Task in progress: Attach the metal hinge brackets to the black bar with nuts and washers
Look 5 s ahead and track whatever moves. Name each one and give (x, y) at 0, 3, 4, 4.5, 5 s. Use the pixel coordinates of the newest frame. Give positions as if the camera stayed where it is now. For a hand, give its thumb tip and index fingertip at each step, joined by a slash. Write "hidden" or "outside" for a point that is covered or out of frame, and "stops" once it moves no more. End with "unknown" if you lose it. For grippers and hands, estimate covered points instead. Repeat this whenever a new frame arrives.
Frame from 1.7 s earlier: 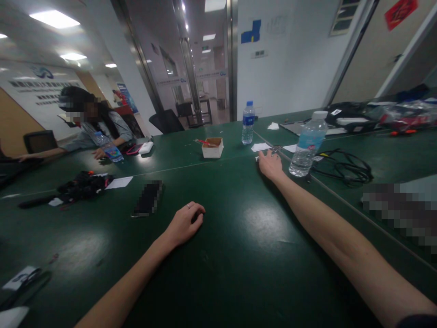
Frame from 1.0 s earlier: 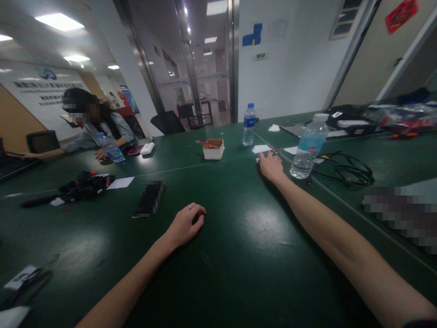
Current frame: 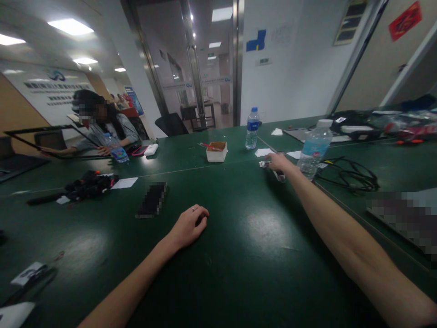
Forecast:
black bar with silver frame: (275, 172) (270, 171) (264, 165) (260, 165) (260, 162)
metal hinge bracket: (263, 164) (263, 164) (263, 164) (249, 166) (249, 165)
right hand: (265, 166)/(267, 159) (268, 152)/(271, 154) (261, 170)/(267, 167) stops

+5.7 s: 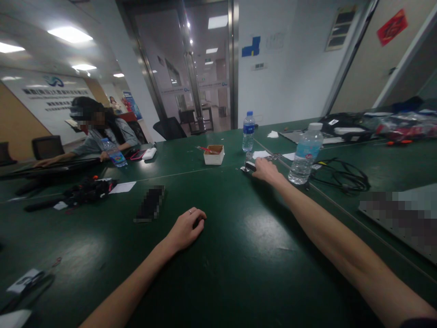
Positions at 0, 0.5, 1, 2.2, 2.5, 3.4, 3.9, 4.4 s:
black bar with silver frame: (252, 168) (252, 166) (266, 168) (268, 168) (269, 169) (268, 165) (263, 177) (242, 258)
left hand: (203, 221)/(206, 220) (204, 221)/(206, 220) (203, 221)/(206, 220) (204, 221)/(207, 220) (204, 221)/(206, 220) (203, 221)/(207, 221) (203, 220)/(206, 220) (225, 244)/(227, 247)
right hand: (254, 174)/(256, 164) (252, 173)/(256, 165) (259, 165)/(260, 169) (265, 164)/(261, 170) (266, 165)/(261, 170) (264, 163)/(264, 168) (257, 172)/(258, 177) (235, 269)/(244, 259)

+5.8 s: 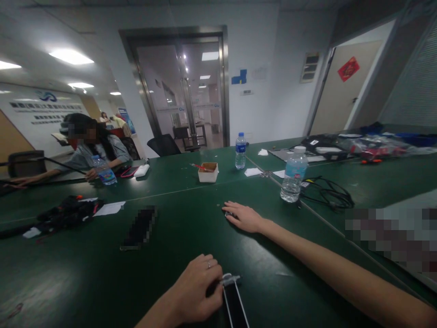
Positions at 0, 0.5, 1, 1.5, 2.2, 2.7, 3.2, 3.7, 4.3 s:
black bar with silver frame: (235, 305) (237, 313) (241, 325) (242, 324) outside stops
right hand: (228, 217)/(222, 209) (224, 211)/(217, 207) (260, 224)/(256, 226) (245, 226)/(243, 226) (246, 243)/(242, 240) (249, 279)/(243, 278) (250, 285)/(244, 280) (250, 300)/(249, 287) (250, 278)/(248, 274)

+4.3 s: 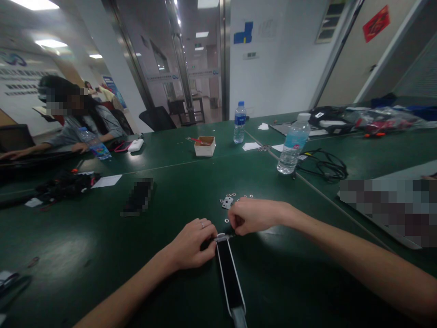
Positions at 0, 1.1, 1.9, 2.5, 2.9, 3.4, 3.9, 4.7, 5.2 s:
right hand: (240, 235)/(238, 233) (235, 243)/(232, 237) (239, 217)/(233, 218) (238, 223)/(239, 222) (245, 205)/(243, 205) (234, 212)/(233, 211) (234, 212)/(233, 210) (235, 220)/(234, 219) (239, 237)/(234, 236)

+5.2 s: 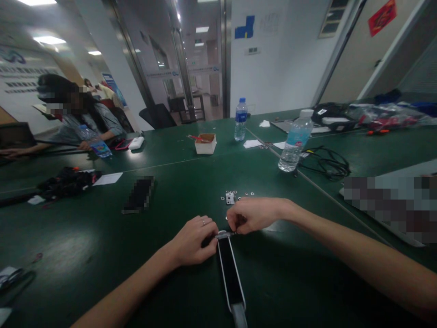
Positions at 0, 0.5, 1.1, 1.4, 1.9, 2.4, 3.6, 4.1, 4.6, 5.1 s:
metal hinge bracket: (230, 198) (230, 198) (230, 198) (230, 198) (230, 198) (230, 198) (230, 198) (230, 198) (254, 193) hidden
right hand: (240, 235)/(235, 233) (240, 234)/(234, 232) (240, 237)/(233, 232) (241, 239)/(234, 233) (239, 240)/(234, 233) (234, 242)/(227, 233) (261, 208)/(259, 203) (240, 207)/(230, 202) (258, 191)/(258, 195) (260, 206)/(257, 205)

